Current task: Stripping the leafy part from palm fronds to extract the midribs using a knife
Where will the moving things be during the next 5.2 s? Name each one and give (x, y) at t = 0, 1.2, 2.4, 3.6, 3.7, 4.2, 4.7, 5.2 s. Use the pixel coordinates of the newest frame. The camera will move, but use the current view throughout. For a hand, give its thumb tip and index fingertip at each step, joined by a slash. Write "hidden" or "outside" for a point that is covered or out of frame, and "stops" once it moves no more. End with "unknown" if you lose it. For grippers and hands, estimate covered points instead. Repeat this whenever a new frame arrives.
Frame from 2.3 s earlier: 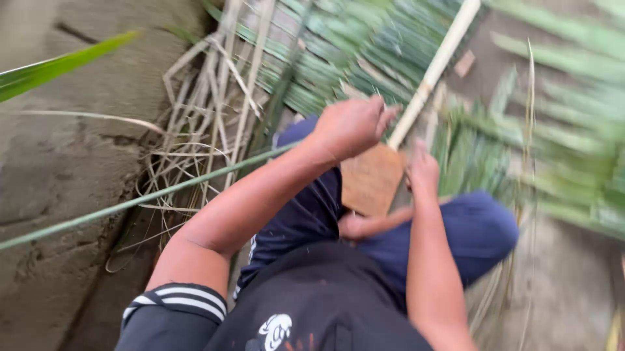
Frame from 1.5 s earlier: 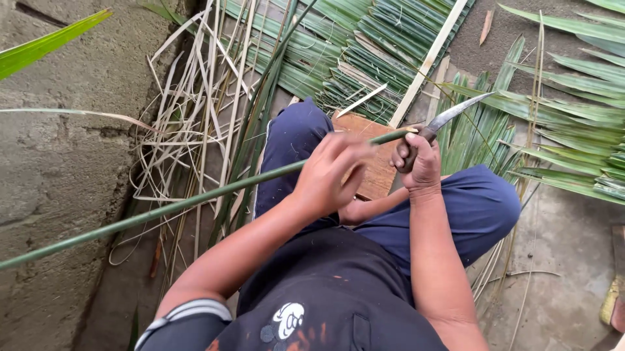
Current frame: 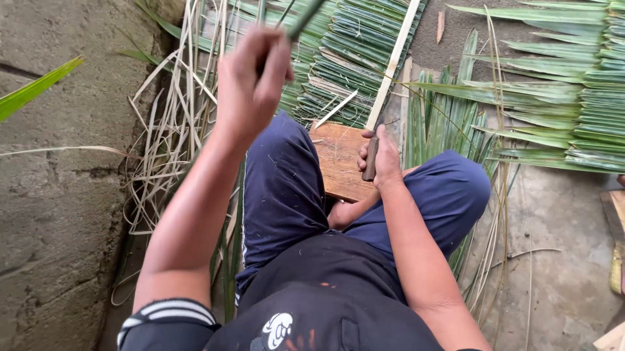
knife with wooden handle: (374, 141) (417, 91) (412, 144) (434, 149) (435, 151) (431, 148) (420, 159) (360, 181)
long palm stalk with pale core: (298, 27) (294, 202) (301, 202) (319, 211) (320, 211) (316, 209) (298, 228) (297, 227)
left hand: (290, 42)/(296, 56) (229, 267)/(233, 268) (303, 193)/(309, 205) (321, 210)/(324, 224) (322, 211)/(323, 225) (320, 209)/(321, 223) (319, 215)/(318, 231) (323, 206)/(323, 223)
right hand: (381, 127)/(364, 135) (405, 105)/(399, 81) (418, 143)/(396, 145) (392, 159)/(409, 163) (395, 156)/(411, 164) (386, 156)/(407, 161) (369, 179)/(398, 174) (332, 195)/(349, 196)

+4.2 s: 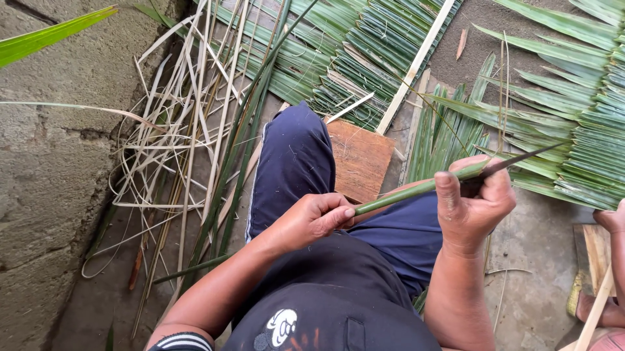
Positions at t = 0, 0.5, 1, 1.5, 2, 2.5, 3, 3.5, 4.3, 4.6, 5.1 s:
knife with wooden handle: (488, 171) (471, 178) (399, 190) (429, 147) (440, 144) (376, 165) (358, 160) (430, 114) (365, 156) (442, 105) (443, 109)
long palm stalk with pale core: (352, 212) (328, 229) (326, 227) (341, 204) (347, 191) (381, 161) (383, 139) (393, 143) (397, 125) (413, 128) (423, 125)
left hand: (353, 212)/(350, 225) (349, 218)/(345, 233) (356, 209)/(352, 226) (341, 216)/(342, 216) (312, 212)/(320, 215) (339, 190)/(347, 186) (334, 185)/(341, 179) (288, 215)/(298, 209) (329, 194)/(336, 187) (284, 224)/(296, 232) (283, 229)/(296, 236)
right hand: (443, 171)/(455, 179) (417, 191)/(440, 189) (371, 200)/(382, 202) (435, 139)/(404, 157) (427, 126)/(428, 147) (352, 172)/(362, 175) (351, 162)/(351, 180) (406, 116)/(413, 137) (344, 163)/(363, 174) (424, 103)/(420, 133) (432, 106)/(435, 127)

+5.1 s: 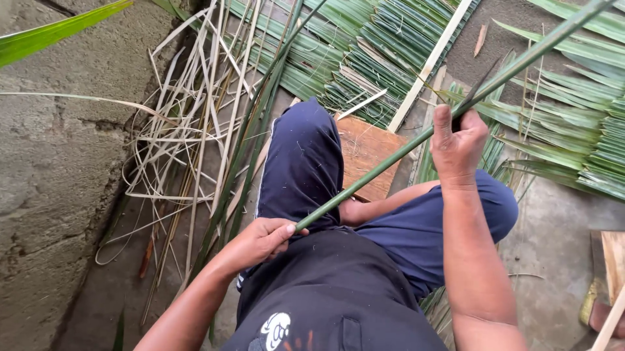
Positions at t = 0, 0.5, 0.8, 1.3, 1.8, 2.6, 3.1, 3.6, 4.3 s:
knife with wooden handle: (461, 109) (373, 161) (403, 135) (418, 109) (375, 170) (407, 147) (358, 198) (403, 217) (395, 201)
long palm stalk with pale core: (439, 125) (421, 107) (437, 101) (442, 82) (426, 81) (443, 74) (419, 73) (419, 72) (416, 88)
left hand: (292, 226)/(305, 234) (330, 195)/(328, 221) (353, 197)/(361, 182) (333, 211)/(335, 228) (357, 192)/(356, 213) (426, 112)/(433, 123) (406, 109)/(409, 114) (394, 129)/(390, 139) (384, 155)/(376, 158)
right hand: (449, 105)/(451, 127) (344, 172)/(373, 178) (384, 138)/(397, 155) (400, 111)/(409, 131) (356, 170)/(369, 180) (400, 147)/(400, 170) (347, 210)/(365, 215) (381, 221)/(394, 233) (379, 204)/(386, 213)

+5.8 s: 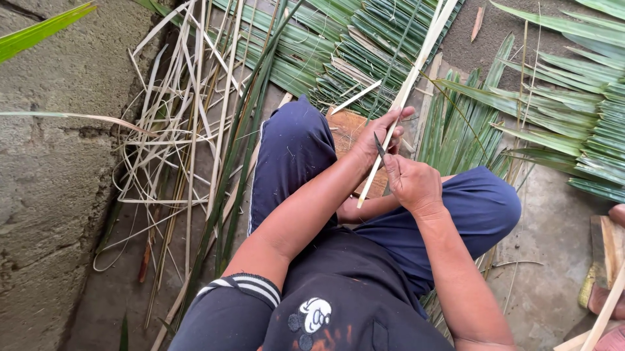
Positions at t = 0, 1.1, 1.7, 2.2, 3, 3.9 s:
knife with wooden handle: (383, 156) (396, 202) (375, 212) (418, 209) (393, 198) (412, 186)
long palm stalk with pale core: (412, 78) (412, 84) (417, 75) (428, 82) (429, 88) (433, 92)
left hand: (399, 108)/(413, 109) (400, 104)/(416, 106) (379, 177)/(384, 172) (376, 185)/(386, 185) (366, 181)/(371, 189) (352, 198)/(358, 205)
right hand: (389, 160)/(394, 171) (377, 195)/(378, 198) (382, 183)/(378, 183) (422, 191)/(407, 174) (385, 179)/(375, 170) (399, 149)/(397, 170)

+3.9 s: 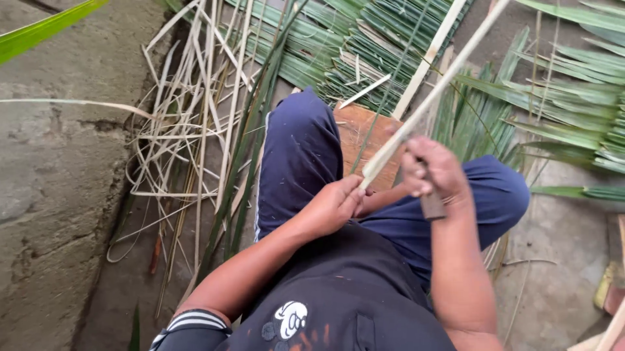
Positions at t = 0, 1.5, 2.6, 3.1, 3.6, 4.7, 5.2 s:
knife with wooden handle: (422, 175) (441, 131) (397, 174) (488, 121) (610, 120) (562, 174) (560, 167)
long palm stalk with pale core: (444, 80) (391, 123) (402, 108) (374, 179) (349, 208) hidden hidden
long green palm stalk: hidden hidden hidden hidden hidden (156, 50) (208, 84)
left hand: (362, 188)/(367, 196) (226, 225)/(228, 201) (349, 170)/(354, 181) (305, 234)/(306, 247) (249, 257)/(249, 270) (158, 86)/(152, 79) (197, 122)/(200, 113)
right hand: (409, 139)/(407, 159) (442, 94)/(425, 86) (382, 142)/(372, 141) (492, 94)/(470, 89) (624, 94)/(613, 60) (579, 155)/(574, 144) (575, 144)/(566, 138)

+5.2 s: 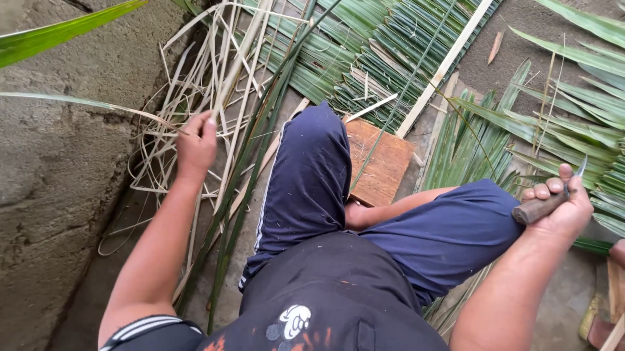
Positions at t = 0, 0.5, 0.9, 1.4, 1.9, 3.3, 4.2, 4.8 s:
knife with wooden handle: (559, 197) (453, 175) (467, 176) (441, 177) (418, 185) (475, 197) (576, 211) (574, 210)
long green palm stalk: (227, 88) (345, 202) (351, 218) (348, 209) (335, 214) (365, 209) (387, 238) (386, 240)
left hand: (212, 124)/(216, 115) (307, 230)/(314, 238) (272, 256)/(275, 268) (314, 266)/(332, 237) unknown
right hand: (575, 176)/(566, 170) (482, 151)/(447, 140) (473, 156)/(458, 145) (441, 155)/(434, 160) (417, 163)/(410, 171) (490, 187)/(468, 189) (539, 205)/(532, 208) (538, 198)/(532, 211)

